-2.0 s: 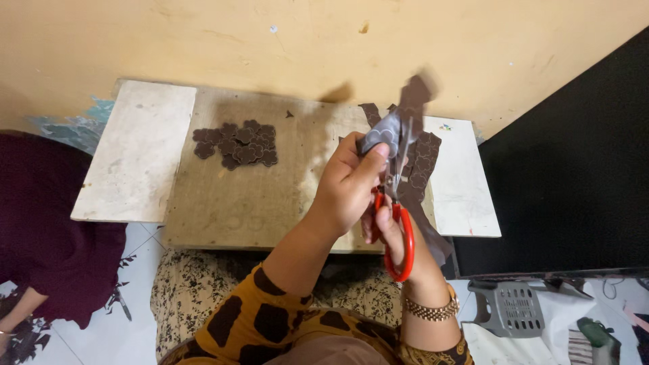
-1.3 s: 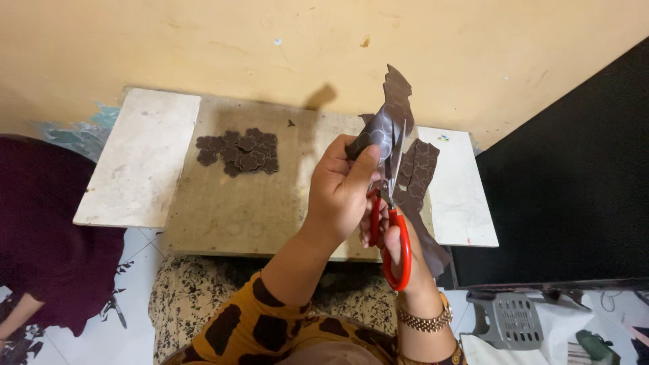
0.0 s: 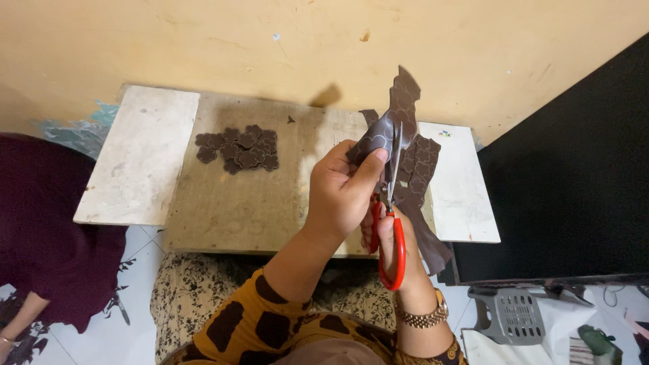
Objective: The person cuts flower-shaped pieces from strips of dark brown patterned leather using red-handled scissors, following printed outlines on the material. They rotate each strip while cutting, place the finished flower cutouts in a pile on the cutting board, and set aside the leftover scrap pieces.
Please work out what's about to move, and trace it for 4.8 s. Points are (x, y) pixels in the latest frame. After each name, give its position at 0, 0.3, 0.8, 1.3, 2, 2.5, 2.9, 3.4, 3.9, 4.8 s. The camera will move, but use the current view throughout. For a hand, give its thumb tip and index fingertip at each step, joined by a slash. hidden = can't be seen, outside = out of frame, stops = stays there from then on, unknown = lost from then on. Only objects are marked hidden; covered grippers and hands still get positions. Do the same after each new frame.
red-handled scissors: (388, 209) (421, 261) hidden hidden hidden hidden hidden hidden hidden hidden
long brown patterned leather strip: (396, 120) (439, 137) hidden hidden hidden hidden hidden hidden hidden hidden
left hand: (384, 154)/(379, 167) (408, 188)/(398, 205) unknown
right hand: (390, 223)/(367, 227) (422, 283)/(384, 277) unknown

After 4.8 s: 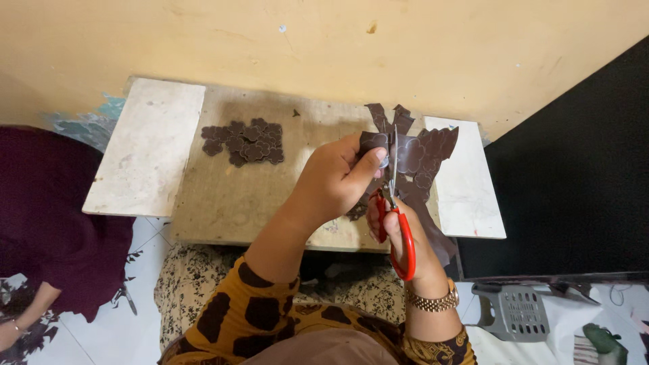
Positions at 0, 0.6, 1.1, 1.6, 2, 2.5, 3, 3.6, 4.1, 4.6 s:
red-handled scissors: (392, 205) (401, 210) (403, 222) (408, 226) (409, 227) (416, 233) (409, 234) (424, 242) stops
long brown patterned leather strip: (413, 152) (423, 147) (431, 161) (428, 167) (430, 166) (437, 165) (419, 163) (442, 150) (447, 133) (453, 154)
left hand: (382, 153)/(380, 159) (383, 154)/(383, 151) (390, 168)/(388, 169) (395, 174)/(392, 173) (395, 174)/(394, 171) (400, 176)/(401, 175) (390, 174)/(386, 173) (398, 181)/(397, 178) (397, 173)/(399, 169) (405, 179)/(405, 176)
right hand: (392, 214)/(375, 224) (417, 221)/(371, 231) (406, 240)/(371, 233) (412, 244)/(384, 242) (412, 241)/(383, 243) (426, 248)/(391, 257) (407, 254)/(389, 250) (428, 271)/(386, 245) (439, 267)/(384, 249) (433, 273)/(385, 244)

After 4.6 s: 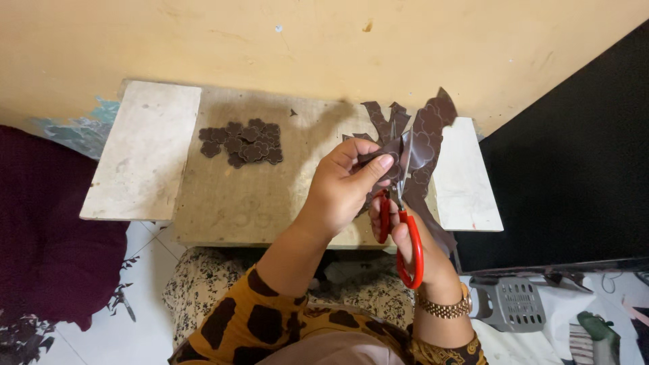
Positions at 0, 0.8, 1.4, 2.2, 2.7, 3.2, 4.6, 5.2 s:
red-handled scissors: (400, 206) (396, 202) (390, 203) (383, 200) (385, 199) (384, 197) (380, 198) (375, 202)
long brown patterned leather strip: (420, 139) (407, 127) (405, 132) (402, 146) (408, 143) (407, 152) (409, 157) (390, 193)
left hand: (384, 159)/(384, 158) (382, 164)/(372, 162) (374, 159)/(368, 157) (367, 151)/(363, 149) (376, 153)/(379, 154) (372, 151)/(374, 154) (368, 154)/(377, 157) (355, 148)/(360, 157)
right hand: (403, 228)/(370, 214) (396, 213)/(374, 215) (388, 215)/(373, 220) (380, 211)/(372, 222) (382, 209)/(369, 217) (384, 207)/(367, 214) (381, 206)/(361, 211) (368, 210)/(362, 220)

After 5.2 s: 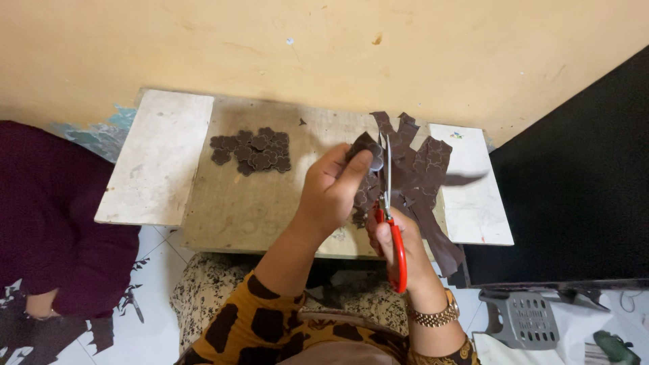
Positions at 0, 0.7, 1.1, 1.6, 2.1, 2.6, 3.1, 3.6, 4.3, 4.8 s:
small brown leather flower piece: (366, 151) (377, 159) (375, 159) (371, 158) (367, 159) (370, 161) (364, 161) (369, 167) (369, 169) (366, 178)
left hand: (366, 157)/(371, 166) (379, 166)/(377, 168) (377, 165)/(375, 169) (374, 163)/(369, 169) (369, 163)/(367, 171) (372, 171)/(372, 172) (367, 169)/(369, 165) (371, 178)/(371, 184) (369, 178)/(367, 176) (366, 184)/(366, 185)
right hand: (381, 225)/(373, 234) (393, 226)/(371, 232) (391, 228)/(368, 231) (387, 228)/(371, 233) (382, 225)/(370, 234) (384, 229)/(368, 233) (380, 229)/(370, 233) (378, 230)/(364, 225) (382, 227)/(366, 228) (379, 231)/(359, 227)

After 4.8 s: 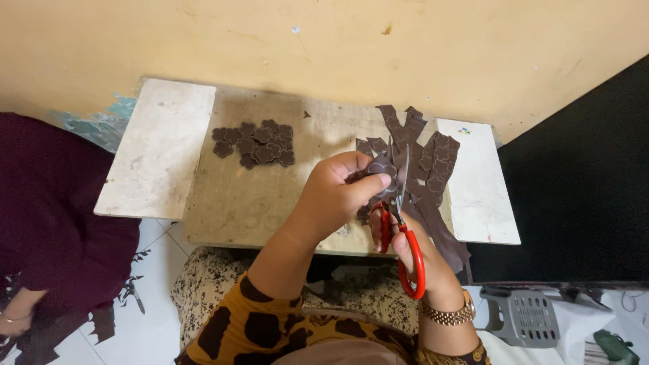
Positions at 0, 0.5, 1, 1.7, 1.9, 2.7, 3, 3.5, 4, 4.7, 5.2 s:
small brown leather flower piece: (383, 172) (389, 171) (394, 171) (381, 165) (377, 165) (375, 161) (376, 164) (380, 165) (381, 163) (393, 153) (387, 156)
left hand: (384, 180)/(383, 181) (392, 180)/(393, 182) (400, 174)/(391, 178) (383, 164)/(382, 167) (380, 163)/(382, 165) (372, 162)/(375, 161) (376, 164)/(374, 170) (380, 166)/(379, 175) (381, 166)/(378, 175) (398, 164)/(398, 169) (391, 168)/(393, 170)
right hand: (402, 237)/(373, 229) (410, 231)/(377, 224) (408, 224)/(379, 221) (398, 226)/(384, 236) (396, 227)/(385, 238) (387, 229)/(371, 226) (392, 233)/(372, 230) (393, 234)/(373, 230) (396, 234)/(374, 235) (406, 223)/(381, 229) (405, 226)/(376, 225)

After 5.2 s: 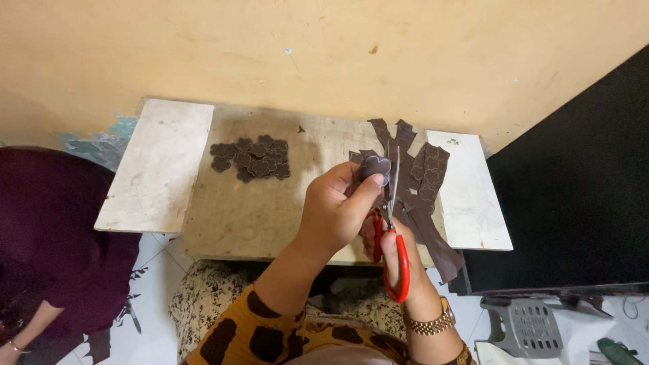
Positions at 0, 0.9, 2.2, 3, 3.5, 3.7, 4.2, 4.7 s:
red-handled scissors: (390, 225) (381, 234) (383, 242) stops
small brown leather flower piece: (374, 169) (357, 181) (363, 196) (365, 188) (360, 188) (360, 189) (366, 195) (371, 196)
left hand: (378, 180)/(380, 182) (359, 188)/(362, 193) (366, 201)/(368, 199) (368, 191)/(370, 184) (366, 198)/(355, 179) (365, 198)/(353, 179) (369, 200)/(365, 192) (374, 201)/(370, 202)
right hand: (391, 232)/(367, 234) (378, 246)/(373, 256) (388, 262)/(363, 262) (385, 254)/(365, 253) (385, 259)/(368, 259) (384, 259)/(369, 261) (387, 259)/(361, 257) (387, 249)/(362, 245)

